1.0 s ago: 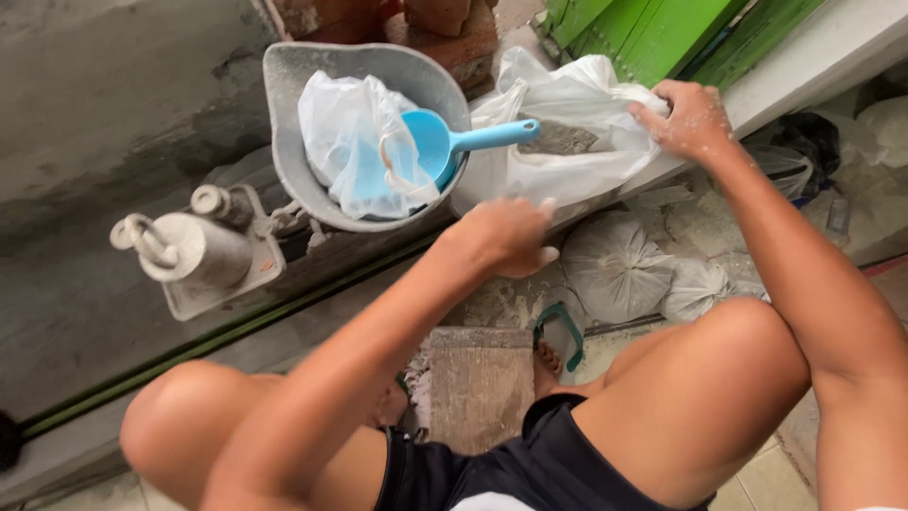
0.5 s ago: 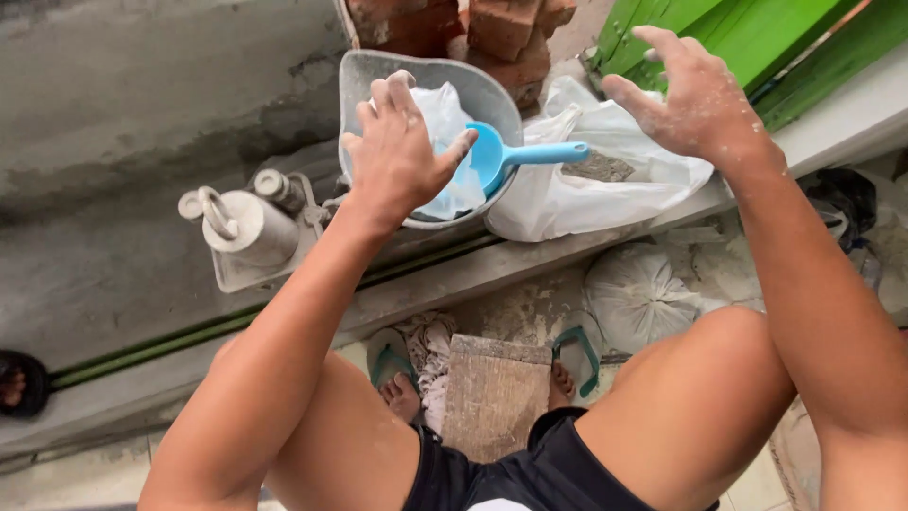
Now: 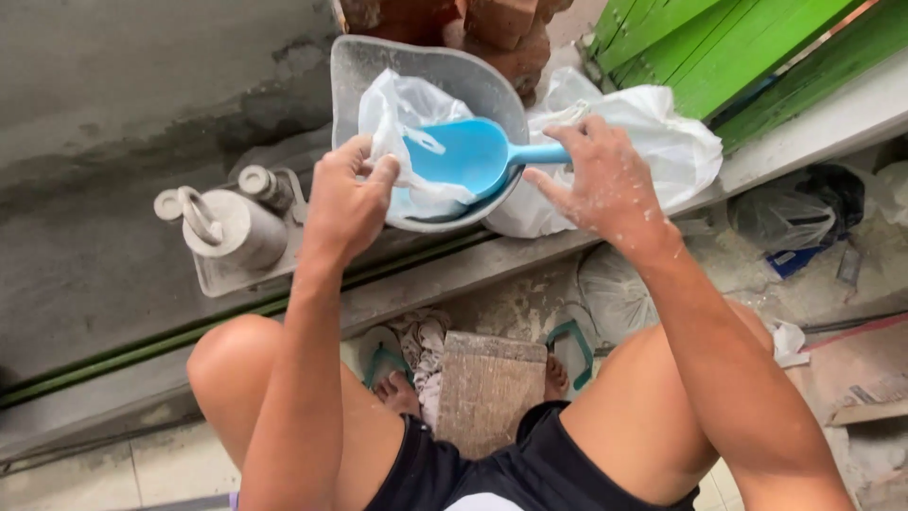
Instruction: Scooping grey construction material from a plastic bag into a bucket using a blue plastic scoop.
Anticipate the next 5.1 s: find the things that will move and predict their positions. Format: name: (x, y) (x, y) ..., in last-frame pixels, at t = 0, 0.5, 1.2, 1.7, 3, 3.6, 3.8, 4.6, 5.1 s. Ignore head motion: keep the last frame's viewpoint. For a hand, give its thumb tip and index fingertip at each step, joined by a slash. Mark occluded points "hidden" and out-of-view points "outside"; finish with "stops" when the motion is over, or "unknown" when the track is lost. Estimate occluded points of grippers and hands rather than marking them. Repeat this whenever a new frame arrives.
blue plastic scoop: (480, 156) (473, 158) (461, 187) (494, 145) (478, 120) (464, 147) (463, 157) (472, 169) (511, 152)
small translucent white plastic bag: (406, 139) (385, 140) (414, 153) (423, 152) (433, 127) (438, 126) (452, 134) (440, 172) (426, 168)
left hand: (400, 156)/(407, 150) (342, 174)/(340, 203) (410, 134)/(402, 109) (358, 178)/(373, 151) (399, 60)/(387, 102) (400, 65)/(403, 76) (423, 94)/(412, 87) (431, 146)/(388, 69) (412, 129)/(425, 77)
right hand: (533, 171)/(550, 130) (550, 160)/(562, 139) (485, 206)/(491, 162) (504, 195)/(497, 155) (491, 184)/(461, 160) (473, 184)/(459, 138) (463, 192)/(452, 146) (464, 190)/(461, 142) (521, 172)/(523, 133)

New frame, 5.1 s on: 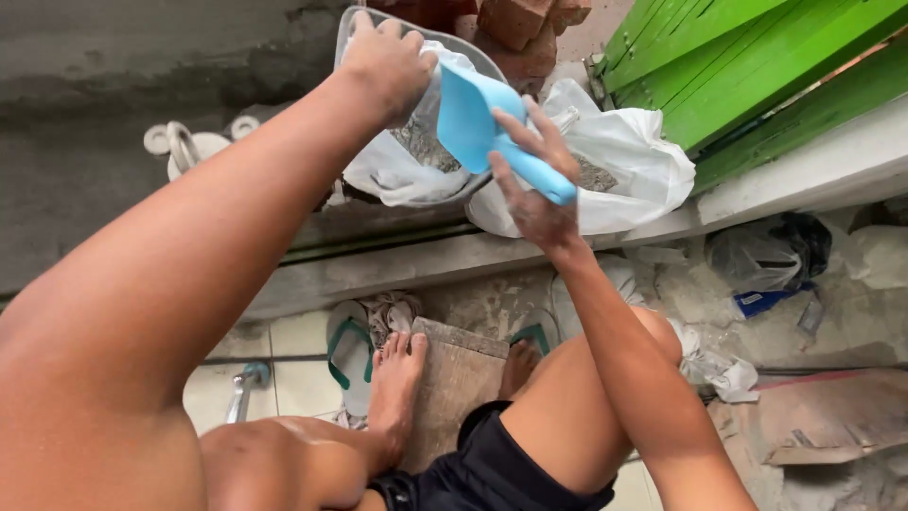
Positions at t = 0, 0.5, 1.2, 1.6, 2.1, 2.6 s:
blue plastic scoop: (485, 125) (554, 95) (585, 103) (488, 115) (498, 119) (468, 125)
small translucent white plastic bag: (409, 135) (421, 128) (425, 73) (395, 117) (416, 134) (401, 123)
left hand: (403, 99)/(423, 52) (471, 53)/(465, 52) (465, 88)/(457, 83) (396, 187)/(397, 170) (380, 167)/(374, 177) (396, 104)/(376, 56)
right hand: (495, 149)/(500, 110) (610, 130)/(619, 105) (640, 151)/(650, 117) (499, 148)/(517, 98) (483, 140)/(485, 95) (469, 154)/(466, 115)

